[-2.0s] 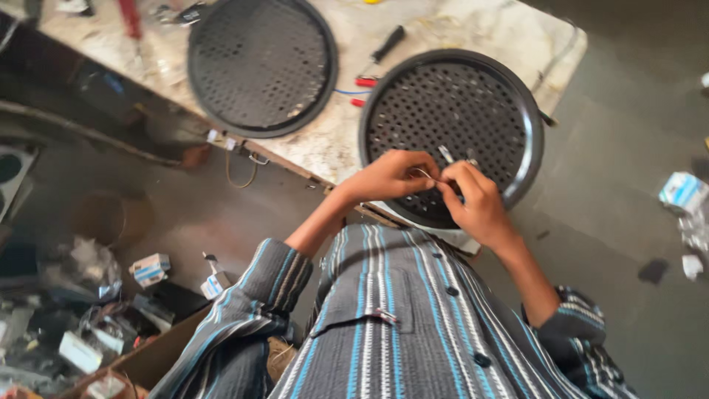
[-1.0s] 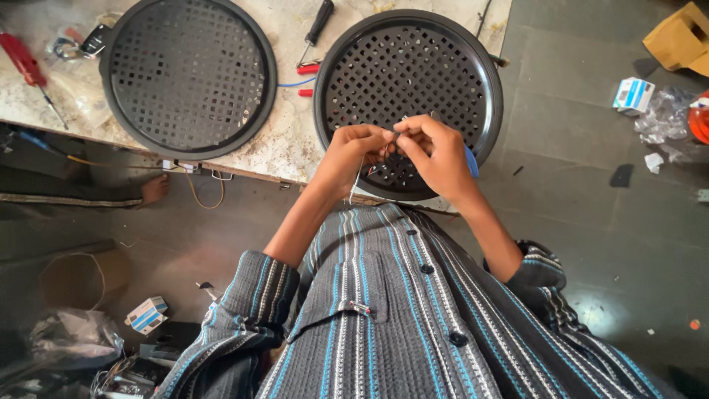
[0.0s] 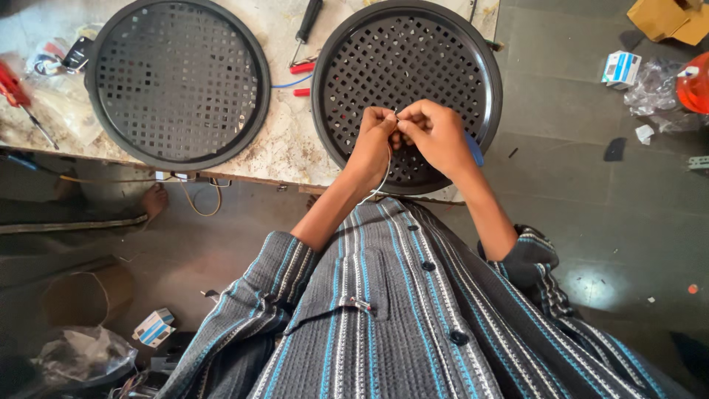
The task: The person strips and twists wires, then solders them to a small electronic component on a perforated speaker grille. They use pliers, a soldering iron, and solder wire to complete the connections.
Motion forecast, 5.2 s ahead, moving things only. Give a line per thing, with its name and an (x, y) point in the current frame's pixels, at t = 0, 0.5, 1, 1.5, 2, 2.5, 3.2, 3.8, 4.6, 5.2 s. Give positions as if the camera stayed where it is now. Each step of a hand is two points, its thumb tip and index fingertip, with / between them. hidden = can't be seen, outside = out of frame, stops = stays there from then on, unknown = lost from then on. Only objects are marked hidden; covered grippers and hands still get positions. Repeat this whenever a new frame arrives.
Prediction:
thin white wire: (385, 175) (376, 186) (361, 201) hidden hidden hidden (372, 204) (372, 200) (381, 185) (371, 208)
small silver electronic component: hidden (403, 122) (393, 130) (399, 123) (399, 122) (403, 122) (403, 119) (403, 116) (410, 108) (391, 124)
left hand: (391, 115)/(393, 116) (391, 120)/(395, 122) (381, 125)/(382, 127) (387, 136)/(385, 123) (390, 134)/(386, 135) (395, 129)/(392, 126) (395, 125)/(389, 123) (387, 120)/(386, 122) (395, 115)/(396, 119) (399, 147)/(404, 150)
right hand: (402, 123)/(402, 118) (405, 108)/(405, 102) (398, 128)/(401, 121) (403, 124)/(399, 119) (406, 122)/(401, 114) (409, 119)/(405, 113) (401, 121)/(405, 117) (422, 84)/(418, 83) (426, 103)/(426, 97) (415, 155)/(415, 156)

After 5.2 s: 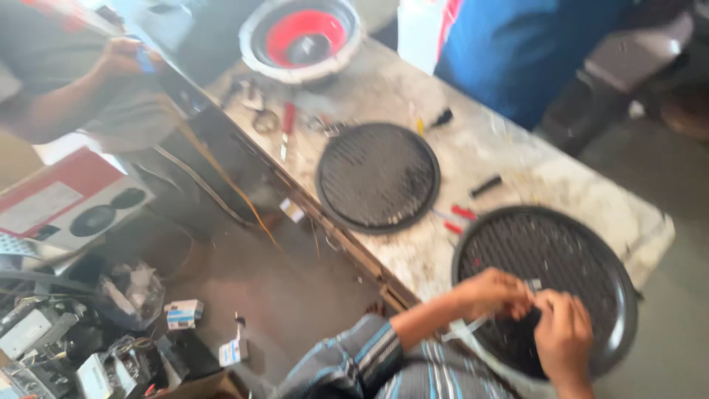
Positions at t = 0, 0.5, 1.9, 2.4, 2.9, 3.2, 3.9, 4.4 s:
thin white wire: (471, 327) hidden (476, 314) (500, 327) (522, 339) (511, 324) (486, 289) (487, 292)
small round flux tin: (266, 122) (266, 122) (266, 122) (266, 122) (289, 128) (495, 253) (496, 256) (503, 256)
left hand: (527, 295)/(530, 300) (516, 294)/(514, 292) (512, 272)/(508, 265) (290, 119)/(265, 116) (296, 113)/(263, 110) (470, 232)/(482, 195) (488, 241)/(515, 208) (485, 246)/(518, 217)

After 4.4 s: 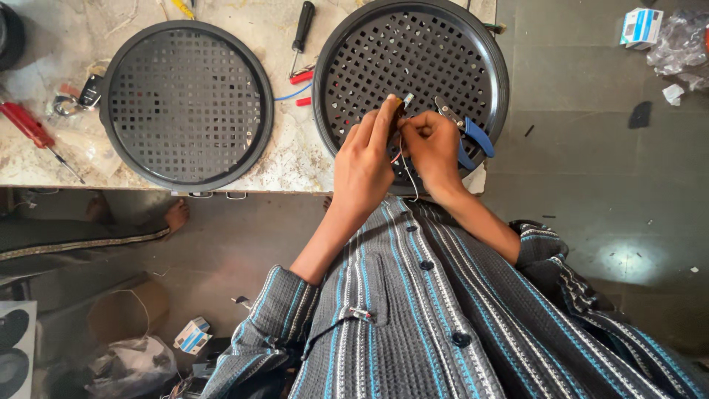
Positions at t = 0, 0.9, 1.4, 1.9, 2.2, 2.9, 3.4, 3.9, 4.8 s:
thin white wire: (410, 175) (424, 168) (420, 164) (415, 180) (413, 181) (413, 174) (421, 176) (399, 186) (374, 189)
small round flux tin: (393, 117) (401, 115) (403, 112) (224, 88) (185, 114) stops
small silver electronic component: (408, 100) (408, 100) (408, 100) (408, 100) (408, 100) (408, 100) (408, 100) (408, 100) (382, 112)
left hand: (379, 147)/(389, 95) (372, 146)/(398, 95) (373, 146)/(399, 93) (253, 95)/(197, 84) (275, 99)/(242, 81) (412, 130)/(417, 130) (426, 130)/(426, 131) (403, 126)/(403, 128) (376, 120)/(377, 124)
right hand: (403, 124)/(401, 129) (401, 130)/(405, 138) (403, 130)/(404, 138) (400, 144)/(398, 141) (409, 145)/(407, 145) (431, 121)/(423, 125) (438, 120)/(437, 123) (449, 105)/(445, 105) (392, 106)/(384, 101)

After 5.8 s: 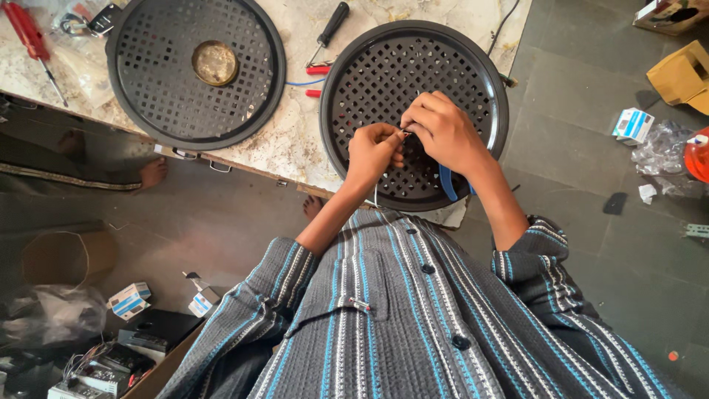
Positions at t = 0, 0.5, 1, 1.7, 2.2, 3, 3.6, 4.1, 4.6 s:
left hand: (400, 133)/(403, 136) (400, 132)/(403, 137) (402, 135)/(400, 139) (402, 141)/(399, 137) (402, 142)/(398, 139) (401, 137)/(392, 143) (400, 140)/(392, 143) (393, 139)/(390, 136) (392, 137)/(385, 137)
right hand: (411, 126)/(410, 122) (416, 134)/(418, 127) (427, 132)/(423, 121) (425, 124)/(421, 116) (425, 125)/(420, 116) (423, 129)/(418, 122) (423, 140)/(420, 128) (425, 136)/(423, 121) (366, 206)/(367, 207)

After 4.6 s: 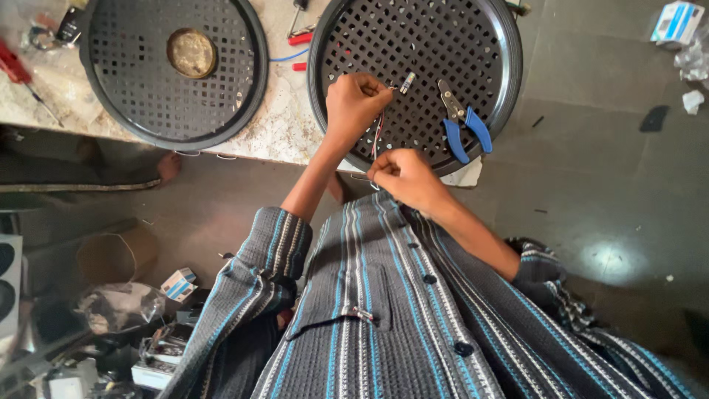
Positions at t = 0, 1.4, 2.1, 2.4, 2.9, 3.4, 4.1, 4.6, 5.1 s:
black perforated speaker grille: (415, 75) (415, 75) (415, 75) (415, 75) (415, 75) (413, 73) (437, 60) (582, 116) (562, 126)
thin white wire: (376, 144) (338, 199) (329, 187) (342, 184) (363, 178) (366, 139) (391, 135) (512, 164) (489, 161)
blue-handled wire stripper: (460, 119) (460, 119) (460, 119) (460, 119) (460, 119) (460, 119) (497, 116) (614, 173) (584, 189)
small silver electronic component: (408, 82) (408, 82) (408, 82) (420, 78) (415, 70) (405, 75) (435, 64) (574, 115) (557, 126)
left hand: (387, 94)/(380, 95) (384, 88)/(379, 86) (388, 104)/(383, 105) (411, 92)/(405, 92) (416, 83)/(409, 89) (323, 108)/(305, 116) (348, 106)/(326, 91) (486, 125)/(469, 105) (482, 120)/(470, 101)
right hand: (371, 175)/(373, 175) (308, 279)/(301, 283) (400, 177)/(390, 184) (440, 83)/(426, 66) (434, 74)/(429, 66) (499, 43)/(504, 33) (525, 46)/(540, 0) (667, 119)/(686, 91) (658, 120)/(637, 119)

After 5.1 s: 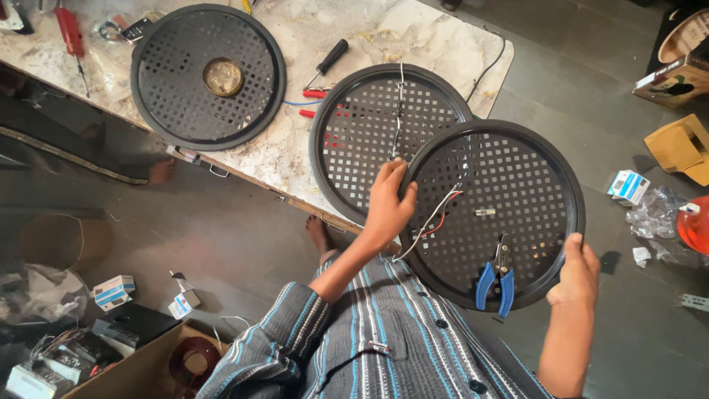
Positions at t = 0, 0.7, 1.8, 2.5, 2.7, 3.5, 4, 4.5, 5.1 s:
black perforated speaker grille: (492, 214) (509, 214) (311, 144) (105, 189) (38, 192) outside (1, 190) (9, 176) (47, 167)
black perforated speaker grille: (392, 146) (391, 137) (284, 161) hidden hidden hidden hidden hidden hidden
black perforated speaker grille: (208, 76) (208, 76) (208, 76) (208, 76) (208, 76) (208, 76) (175, 91) (213, 18) (210, 30)
thin white wire: (424, 227) (430, 209) (281, 199) (102, 247) (51, 249) (23, 253) (31, 255) (26, 245) (50, 236)
small round flux tin: (223, 76) (223, 76) (223, 76) (167, 84) (149, 87) (219, 100) (267, 109) stops
blue-handled wire stripper: (498, 273) (498, 272) (337, 188) (152, 220) (101, 211) (60, 200) (78, 206) (86, 200) (113, 199)
small silver electronic component: (485, 212) (504, 207) (292, 142) (79, 189) (14, 190) outside outside (2, 177) (40, 168)
left hand: (414, 182)/(408, 164) (326, 133)/(331, 143) (198, 194)/(225, 178) (39, 259)/(47, 254) outside outside outside outside outside/(10, 216)
right hand: (579, 236)/(565, 232) (583, 261)/(570, 251) (386, 121)/(389, 111) (168, 92)/(172, 81) (112, 118)/(84, 81) (240, 92)/(253, 81) (188, 128)/(198, 131) (227, 60)/(235, 47) (236, 95)/(242, 96)

